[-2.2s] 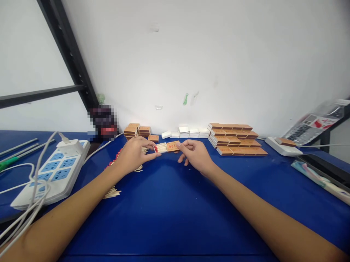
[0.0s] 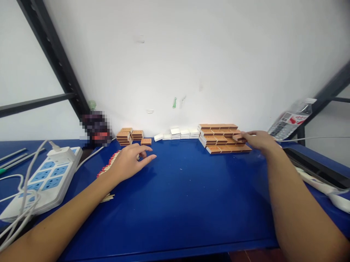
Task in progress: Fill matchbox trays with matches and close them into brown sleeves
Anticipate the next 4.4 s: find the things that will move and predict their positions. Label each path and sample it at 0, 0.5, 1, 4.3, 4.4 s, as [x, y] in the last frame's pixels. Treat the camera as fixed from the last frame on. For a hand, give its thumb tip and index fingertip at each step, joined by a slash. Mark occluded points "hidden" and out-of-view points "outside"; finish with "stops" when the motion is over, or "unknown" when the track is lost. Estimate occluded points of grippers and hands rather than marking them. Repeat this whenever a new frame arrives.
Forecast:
left hand: [155, 156]/[153, 152] [154, 156]/[152, 153] [154, 156]/[152, 154] [134, 144]/[132, 146] [134, 145]/[133, 147]
right hand: [242, 134]/[243, 139] [234, 142]/[237, 141] [232, 140]/[237, 140] unknown

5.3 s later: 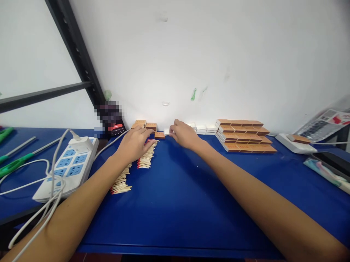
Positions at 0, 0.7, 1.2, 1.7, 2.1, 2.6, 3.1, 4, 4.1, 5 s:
white matchbox tray: [168, 132] [151, 133] [153, 136] [170, 151] [177, 165] [177, 166] [177, 166] [178, 163] [178, 162] [176, 159]
small bunch of red-tipped matches: hidden hidden [152, 163] [187, 153] [188, 153] [188, 153] [188, 154] [182, 156] [179, 161] [188, 153]
left hand: [155, 140]/[154, 133] [152, 139]/[147, 131] [155, 142]/[150, 134] [171, 160]/[167, 148] [178, 172]/[177, 161] [175, 171]/[175, 164] [175, 173]/[173, 164] [176, 170]/[173, 162] [176, 169]/[173, 161] [174, 166]/[171, 159]
right hand: [171, 134]/[171, 135] [143, 168]/[147, 160] [151, 165]/[155, 164] [185, 154]/[189, 155] [189, 152]/[192, 155] [190, 154]/[193, 157] [191, 155]/[191, 157] [184, 155]/[186, 158] [182, 159]/[184, 162] [189, 153]/[192, 156]

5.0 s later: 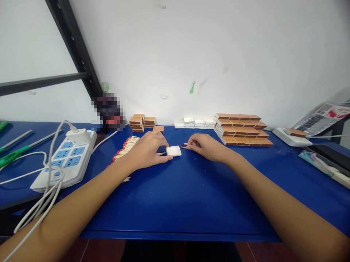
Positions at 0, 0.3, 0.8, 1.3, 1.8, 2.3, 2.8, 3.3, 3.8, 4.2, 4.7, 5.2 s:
white matchbox tray: [173, 151] [173, 150] [174, 152] [174, 153] [173, 151] [167, 140] [163, 138] [168, 145] [173, 150] [173, 150] [165, 140] [164, 141]
small bunch of red-tipped matches: [185, 146] [178, 149] [186, 144] [186, 143] [178, 145] hidden hidden hidden hidden hidden hidden hidden
few red-tipped matches: hidden hidden hidden hidden hidden hidden [166, 154] [178, 148] [173, 152] [173, 152] hidden hidden
left hand: [172, 158]/[168, 151] [171, 158]/[168, 151] [172, 158]/[169, 151] [171, 158]/[168, 153] [171, 158]/[168, 152] [166, 147]/[162, 142] [163, 142]/[159, 138] [166, 151]/[162, 146] [172, 156]/[168, 152] [171, 155]/[167, 150] [163, 145]/[159, 140] [163, 146]/[159, 140]
right hand: [187, 146]/[190, 149] [182, 148]/[183, 150] [189, 142]/[189, 143] [190, 143]/[189, 144] [181, 144]/[182, 146] [174, 147]/[175, 149] [170, 153]/[172, 155] [182, 147]/[184, 149] [175, 150]/[174, 152] [179, 147]/[176, 147] [177, 151]/[178, 153] [173, 154]/[174, 156]

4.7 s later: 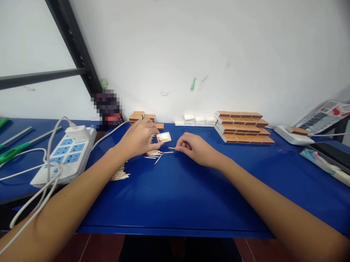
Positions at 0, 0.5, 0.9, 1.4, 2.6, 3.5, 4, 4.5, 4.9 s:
white matchbox tray: [164, 137] [164, 138] [173, 146] [164, 133] [163, 132] [166, 141] [168, 142] [162, 133] [163, 134]
red-tipped match: [157, 159] [157, 159] [157, 159] [157, 159] [146, 166] [163, 145] [166, 144] hidden hidden
left hand: [162, 142]/[159, 137] [162, 144]/[159, 137] [170, 150]/[166, 146] [163, 137]/[159, 135] [161, 136]/[157, 132] [164, 146]/[160, 140] [168, 147]/[162, 143] [160, 138]/[157, 132] [161, 138]/[159, 133]
right hand: [176, 148]/[178, 150] [173, 151]/[174, 153] [176, 143]/[175, 144] [163, 160]/[160, 160] [151, 163]/[150, 160] [170, 145]/[171, 146] [171, 142]/[173, 144] [163, 155]/[164, 157] [157, 160]/[160, 161]

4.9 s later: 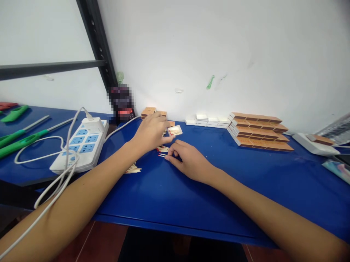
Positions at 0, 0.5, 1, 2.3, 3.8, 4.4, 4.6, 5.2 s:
few red-tipped matches: [164, 155] [173, 148] [176, 137] hidden hidden hidden hidden hidden
few red-tipped matches: hidden hidden hidden hidden [164, 153] [164, 156] [168, 153] [176, 137]
left hand: [173, 135]/[171, 130] [170, 142]/[170, 136] [173, 140]/[170, 135] [170, 137]/[167, 132] [170, 136]/[167, 130] [169, 136]/[167, 130] [169, 138]/[168, 133] [173, 139]/[171, 135]
right hand: [167, 157]/[171, 158] [178, 148]/[180, 150] [179, 142]/[180, 145] [169, 153]/[169, 154] [175, 149]/[176, 151] [169, 153]/[170, 156] [175, 149]/[175, 152] [179, 140]/[179, 142]

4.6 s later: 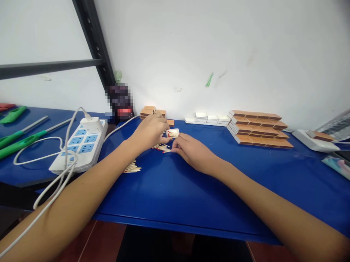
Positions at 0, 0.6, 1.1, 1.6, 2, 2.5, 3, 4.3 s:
white matchbox tray: [173, 133] [176, 134] [173, 129] [175, 136] [181, 141] [178, 138] stops
few red-tipped matches: [168, 151] [176, 136] hidden hidden hidden hidden hidden hidden
few red-tipped matches: hidden hidden [165, 152] [185, 143] [186, 140] [191, 145] [194, 148] [195, 150]
left hand: [169, 137]/[167, 132] [173, 138]/[170, 133] [169, 134]/[167, 128] [173, 141]/[170, 134] [178, 147]/[175, 140] [176, 144]/[173, 137] stops
right hand: [174, 148]/[175, 151] [179, 139]/[178, 141] [170, 151]/[171, 153] [187, 141]/[190, 142] [189, 138]/[190, 140] [191, 141]/[195, 147] [194, 142]/[200, 148] [193, 149]/[197, 152]

